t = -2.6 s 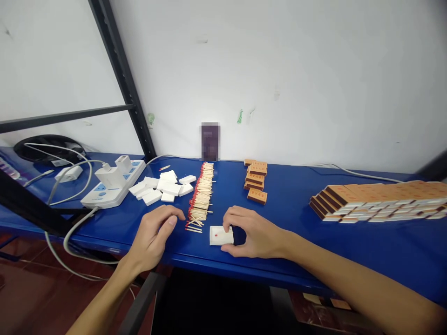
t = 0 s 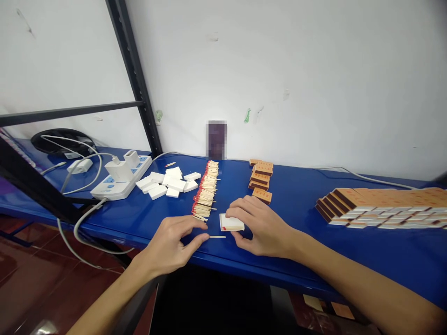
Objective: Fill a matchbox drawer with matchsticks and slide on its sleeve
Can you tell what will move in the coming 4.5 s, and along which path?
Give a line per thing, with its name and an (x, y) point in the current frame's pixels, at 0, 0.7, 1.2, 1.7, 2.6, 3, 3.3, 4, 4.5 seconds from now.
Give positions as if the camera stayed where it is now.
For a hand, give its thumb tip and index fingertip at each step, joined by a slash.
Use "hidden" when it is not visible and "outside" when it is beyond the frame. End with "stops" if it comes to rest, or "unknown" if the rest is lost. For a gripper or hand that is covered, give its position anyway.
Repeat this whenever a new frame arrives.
white matchbox drawer: (231, 222) (216, 239) (215, 236) (216, 232) (215, 232) (219, 231) (219, 232) (217, 233) (215, 233)
red-tipped matchstick: hidden hidden hidden hidden (198, 221) (203, 223) (206, 226) (215, 235) hidden
left hand: (207, 235)/(207, 232) (212, 232)/(209, 234) (194, 223)/(194, 223) (198, 222)/(197, 226) (186, 216)/(195, 198) (199, 221)/(200, 223) (201, 220)/(202, 224) (192, 212)/(194, 216) (195, 218)/(194, 220)
right hand: (235, 230)/(225, 221) (218, 250)/(208, 227) (219, 249)/(215, 233) (218, 244)/(215, 225) (217, 245)/(218, 234) (222, 243)/(222, 233) (220, 245)/(217, 227) (218, 247)/(208, 227) (218, 246)/(207, 238)

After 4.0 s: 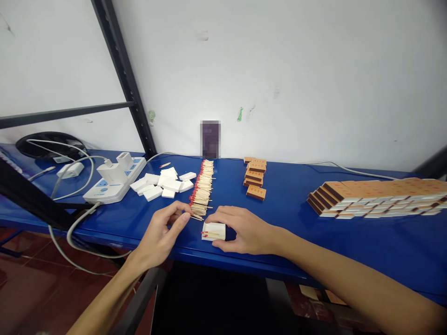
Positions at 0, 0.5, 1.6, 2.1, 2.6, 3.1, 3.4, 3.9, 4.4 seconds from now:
red-tipped matchstick: hidden (197, 219) (210, 231) hidden hidden hidden hidden hidden hidden
red-tipped matchstick: hidden hidden hidden (200, 220) (198, 218) (198, 220) (210, 229) hidden hidden
left hand: (188, 212)/(191, 216) (192, 218)/(191, 220) (203, 223)/(203, 225) (193, 220)/(196, 220) (194, 220)/(193, 221) (191, 217)/(191, 222) (202, 224)/(202, 229) (194, 217)/(196, 218) (194, 216)/(195, 219)
right hand: (215, 245)/(205, 226) (216, 243)/(204, 237) (217, 244)/(207, 216) (218, 244)/(208, 217) (217, 244)/(206, 212) (217, 245)/(206, 212) (217, 246)/(205, 213) (216, 245)/(211, 228) (216, 245)/(211, 228)

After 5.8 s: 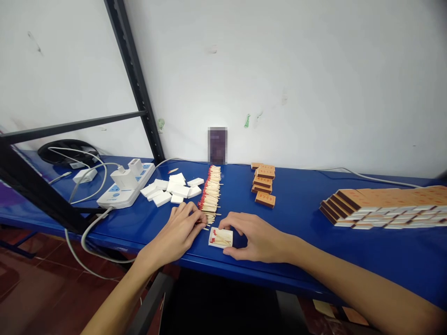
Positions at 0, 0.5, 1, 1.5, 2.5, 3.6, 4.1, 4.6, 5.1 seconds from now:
white matchbox drawer: (221, 238) (220, 238) (220, 238) (219, 238) (221, 229) (220, 233) (220, 239) stops
red-tipped matchstick: hidden hidden hidden (209, 222) (220, 225) hidden hidden hidden hidden
red-tipped matchstick: hidden hidden hidden hidden hidden (204, 224) (207, 225) (219, 231) hidden
left hand: (204, 223)/(204, 227) (203, 226)/(203, 230) (203, 224)/(206, 222) (204, 220)/(206, 223) (217, 237)/(218, 228) (196, 224)/(197, 223) (202, 223)/(201, 226) (213, 230)/(211, 231) (204, 223)/(204, 225)
right hand: (227, 253)/(221, 234) (226, 253)/(219, 230) (226, 254)/(215, 222) (225, 252)/(223, 242) (228, 237)/(221, 232) (228, 243)/(229, 242) (227, 252)/(225, 235) (227, 230)/(225, 232) (227, 235)/(228, 239)

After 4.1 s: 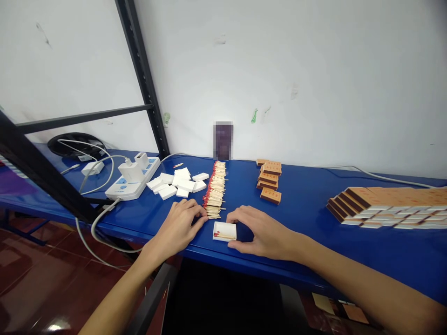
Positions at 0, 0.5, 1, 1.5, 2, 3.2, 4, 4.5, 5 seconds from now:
red-tipped matchstick: (212, 218) (224, 224) hidden hidden hidden hidden hidden hidden hidden
red-tipped matchstick: hidden hidden (214, 217) (216, 219) (213, 218) (225, 231) hidden hidden hidden
left hand: (207, 216)/(206, 219) (218, 223)/(216, 224) (209, 216)/(209, 219) (208, 214)/(207, 220) (207, 215)/(206, 220) (215, 224)/(213, 226) (209, 217)/(207, 222) (210, 217)/(209, 222) (192, 241)/(193, 241)
right hand: (231, 245)/(229, 228) (232, 223)/(230, 225) (232, 228)/(233, 232) (224, 216)/(224, 220) (221, 218)/(223, 223) (239, 223)/(234, 221) (232, 244)/(226, 227) (228, 240)/(213, 211) (227, 239)/(216, 214)

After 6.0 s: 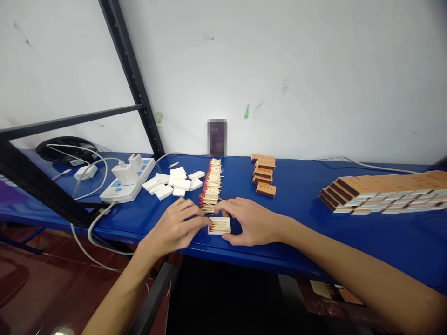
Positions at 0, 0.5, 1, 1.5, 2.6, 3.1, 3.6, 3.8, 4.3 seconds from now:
red-tipped matchstick: hidden (206, 214) (207, 213) (218, 218) hidden hidden hidden hidden hidden
red-tipped matchstick: hidden hidden hidden hidden hidden (210, 213) (210, 212) (211, 216) (217, 224)
left hand: (201, 222)/(210, 224) (198, 213)/(201, 214) (199, 213)/(199, 216) (210, 217)/(209, 221) (213, 218)/(214, 220) (203, 213)/(203, 217) (205, 210)/(203, 217) (206, 213)/(204, 218) (205, 209)/(202, 216)
right hand: (224, 237)/(215, 217) (225, 237)/(214, 216) (225, 237)/(214, 216) (224, 236)/(208, 201) (223, 237)/(205, 199) (224, 236)/(206, 201) (223, 237)/(206, 202) (224, 236)/(206, 201) (222, 238)/(209, 221)

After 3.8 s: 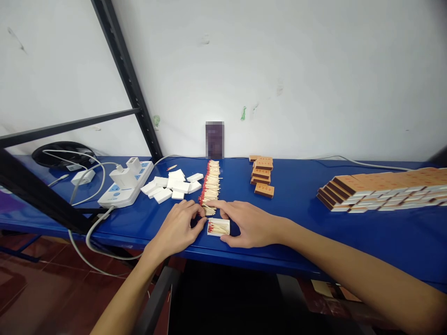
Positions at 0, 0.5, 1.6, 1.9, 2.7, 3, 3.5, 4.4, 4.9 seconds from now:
red-tipped matchstick: (211, 219) (217, 226) hidden hidden hidden hidden hidden hidden hidden
left hand: (205, 216)/(203, 221) (204, 212)/(202, 219) (201, 215)/(201, 219) (202, 215)/(201, 219) (206, 215)/(204, 222) (207, 216)/(209, 218) (201, 216)/(203, 220) (204, 214)/(204, 220) (207, 215)/(211, 214)
right hand: (223, 238)/(205, 204) (222, 241)/(209, 224) (222, 241)/(211, 227) (221, 240)/(213, 228) (222, 241)/(215, 220) (222, 240)/(212, 215) (222, 240)/(211, 214) (222, 239)/(212, 215) (222, 240)/(209, 209)

